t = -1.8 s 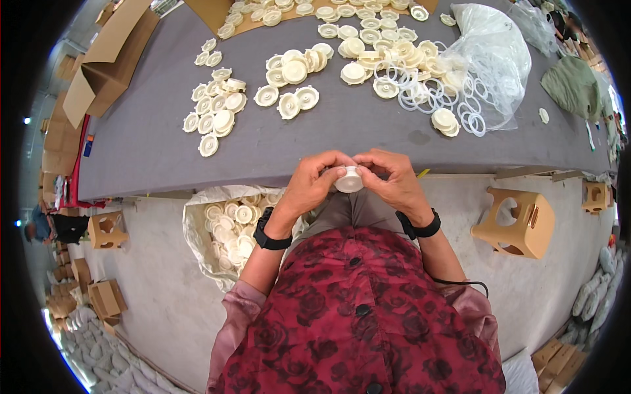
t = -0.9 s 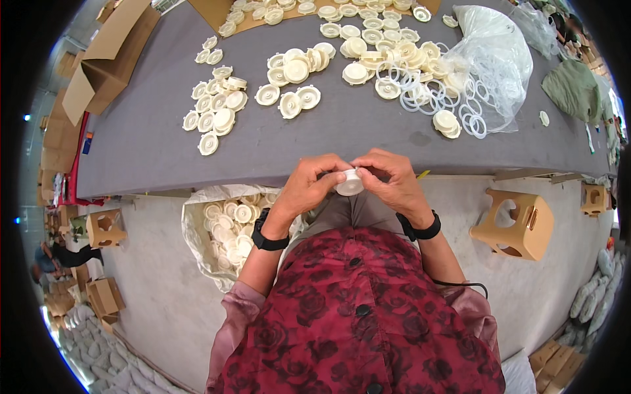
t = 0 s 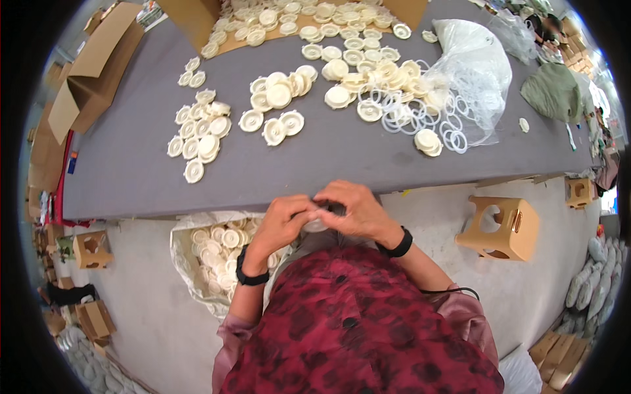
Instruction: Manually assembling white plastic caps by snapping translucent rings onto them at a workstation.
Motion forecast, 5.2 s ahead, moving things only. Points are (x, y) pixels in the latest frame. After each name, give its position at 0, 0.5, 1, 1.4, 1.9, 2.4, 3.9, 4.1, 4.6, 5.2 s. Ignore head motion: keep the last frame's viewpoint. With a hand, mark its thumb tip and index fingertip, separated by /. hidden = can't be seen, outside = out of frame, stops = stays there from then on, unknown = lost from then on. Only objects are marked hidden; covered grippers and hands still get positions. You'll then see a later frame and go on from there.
white plastic cap: (273, 131) (273, 131) (276, 129) (279, 127) (345, 162) (346, 177) (336, 176) (339, 175) (340, 173) (336, 182)
translucent ring: hidden hidden (382, 129) (372, 144) (357, 162) (349, 176) (335, 176) (339, 177) (339, 175) (336, 182)
left hand: (313, 216)/(312, 215) (261, 214)/(259, 196) (293, 123)/(291, 107) (296, 118)/(297, 111) (339, 152)/(343, 148) (336, 170)/(343, 155) (322, 180)/(324, 162) (326, 180)/(328, 160) (338, 188)/(329, 160) (320, 185)/(318, 162)
right hand: (321, 214)/(322, 199) (390, 128)/(399, 124) (391, 128)/(394, 126) (382, 141)/(379, 137) (368, 160)/(363, 153) (359, 172)/(358, 164) (350, 179)/(345, 167) (352, 179)/(344, 164) (351, 180)/(348, 159) (353, 182)/(350, 167)

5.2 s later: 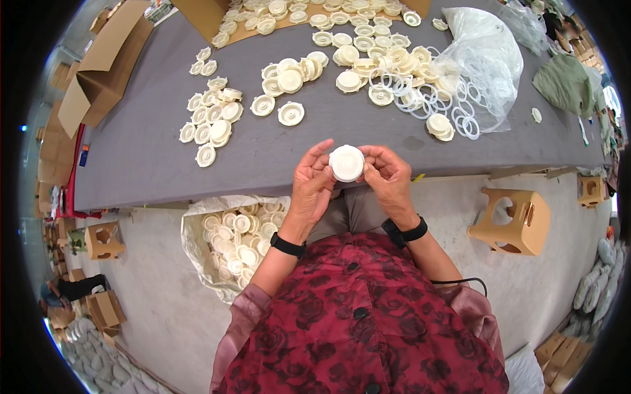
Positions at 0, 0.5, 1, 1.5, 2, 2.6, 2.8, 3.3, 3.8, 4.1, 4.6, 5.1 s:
white plastic cap: (346, 164) (347, 178) (348, 173) (346, 182) (347, 187) (352, 174) (355, 163) (344, 160) (347, 164) (346, 157) (349, 166) (340, 198)
translucent ring: (346, 164) (347, 176) (348, 172) (346, 180) (347, 186) (352, 173) (355, 163) (344, 161) (347, 166) (346, 159) (349, 168) (340, 197)
left hand: (329, 168)/(327, 146) (331, 178)/(336, 161) (344, 174)/(338, 149) (335, 177)/(339, 174) (337, 178)/(339, 177) (337, 183)/(345, 168) (345, 174)/(348, 152) (335, 170)/(338, 141) (342, 176)/(346, 145) (350, 175)/(345, 138) (341, 177)/(338, 143) (327, 189)/(328, 188)
right hand: (363, 164)/(359, 150) (362, 171)/(359, 167) (362, 171)/(356, 161) (362, 176)/(355, 170) (357, 180)/(357, 179) (366, 162)/(357, 171) (374, 156)/(360, 163) (369, 154)/(360, 146) (360, 164)/(355, 151) (361, 161)/(359, 149) (369, 163)/(361, 149) (350, 189)/(334, 180)

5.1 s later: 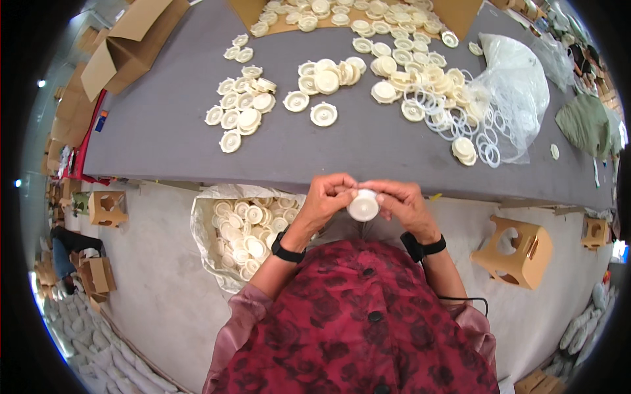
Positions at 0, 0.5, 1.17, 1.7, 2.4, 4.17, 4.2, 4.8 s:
bunch of white plastic caps: (350, 18) (350, 18) (350, 18) (357, 22) (351, 80) (352, 102) stops
left hand: (352, 194)/(352, 193) (285, 201)/(282, 186) (256, 65)/(248, 53) (315, 20)/(303, 18) (340, 59)/(328, 54) (266, 125)/(263, 109) (269, 132)/(265, 116) (277, 165)/(259, 150)
right hand: (375, 198)/(361, 186) (335, 138)/(329, 123) (421, 26)/(429, 20) (409, 16)/(420, 17) (365, 62)/(369, 50) (481, 115)/(483, 113) (490, 123)/(492, 120) (497, 86)/(514, 81)

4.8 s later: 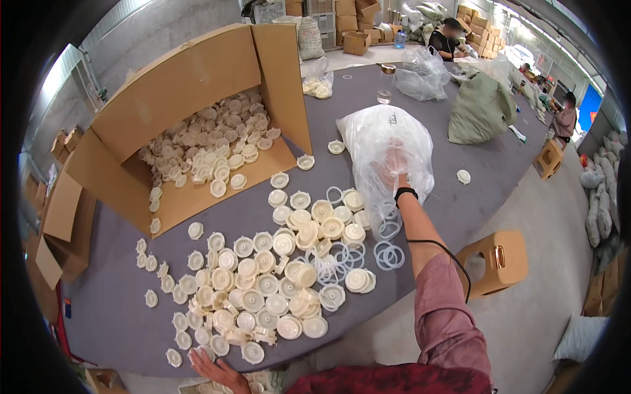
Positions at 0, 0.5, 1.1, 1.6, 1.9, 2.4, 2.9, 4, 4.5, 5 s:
handful of translucent rings: hidden hidden (392, 182) (364, 215) (285, 247) (220, 300) (267, 296) stops
white plastic cap: hidden hidden hidden hidden hidden hidden hidden (261, 331) (236, 326) (242, 332)
left hand: (218, 359)/(199, 350) (218, 361)/(201, 351) (222, 358)/(207, 345) (225, 353)/(211, 341) (226, 355)/(211, 344) (276, 345)/(252, 328) (274, 345)/(249, 328) (261, 333)/(261, 330) (239, 322)/(233, 323) (245, 328)/(239, 327)
right hand: (375, 162)/(388, 144) (376, 157)/(387, 141) (394, 178)/(399, 177) (362, 210)/(367, 206) (291, 252)/(292, 236) (232, 304)/(215, 293) (300, 243)/(295, 231) (286, 266)/(287, 267) (281, 262)/(281, 259) (269, 295)/(266, 293)

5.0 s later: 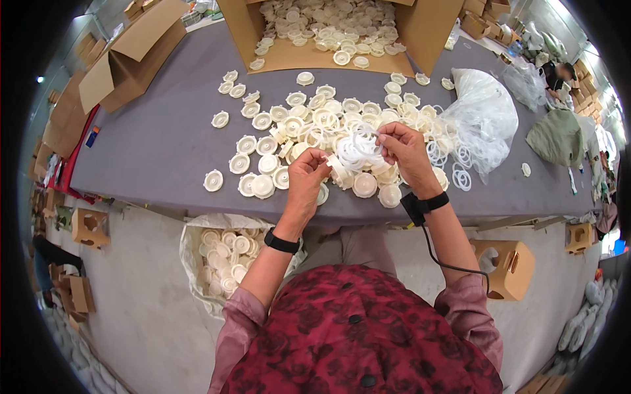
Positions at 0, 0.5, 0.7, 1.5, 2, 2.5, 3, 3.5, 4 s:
white plastic cap: (326, 165) (329, 208) (325, 228) (317, 252) (318, 252) (319, 255) (323, 247) (323, 248) (326, 239)
translucent ring: (367, 144) (347, 191) (342, 214) (342, 242) (322, 262) (320, 255) (323, 248) (323, 248) (326, 240)
left hand: (332, 163)/(328, 158) (330, 198)/(327, 191) (328, 222)/(322, 213) (316, 243)/(312, 238) (322, 247)/(318, 239) (321, 246)/(322, 240) (313, 251)/(320, 239) (312, 250)/(321, 241) (316, 244)/(323, 233)
right hand: (382, 137)/(378, 135) (358, 179)/(357, 180) (355, 204)/(355, 204) (353, 235)/(352, 235) (334, 254)/(333, 254) (330, 250)/(329, 243) (335, 245)/(335, 240) (335, 243)/(336, 242) (338, 243)/(336, 232)

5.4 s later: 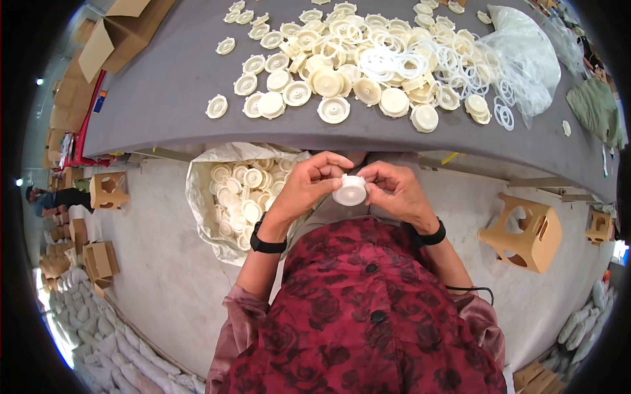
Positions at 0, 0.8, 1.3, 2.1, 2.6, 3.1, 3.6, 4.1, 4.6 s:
white plastic cap: (349, 190) (355, 171) (348, 200) (321, 200) hidden hidden hidden hidden hidden
translucent ring: (349, 188) (355, 171) (348, 198) (321, 200) hidden hidden hidden hidden hidden
white plastic cap: (333, 109) (333, 109) (333, 109) (333, 109) (328, 117) (317, 130) (327, 129) (339, 151) (345, 160)
translucent ring: hidden hidden hidden hidden hidden hidden (333, 97) (348, 136) (348, 161)
left hand: (345, 188)/(350, 173) (344, 186)/(338, 164) (331, 202)/(337, 191) (314, 200)/(315, 185) (301, 161)/(302, 137) (310, 136)/(312, 133) (318, 136)/(324, 129) (331, 157)/(334, 150) (330, 161)/(339, 156)
right hand: (368, 185)/(359, 178) (370, 176)/(369, 159) (369, 198)/(363, 189) (347, 193)/(342, 171) (350, 130)/(343, 125) (342, 62)/(340, 61) (350, 97)/(344, 91) (365, 139)/(364, 133) (359, 150)/(357, 152)

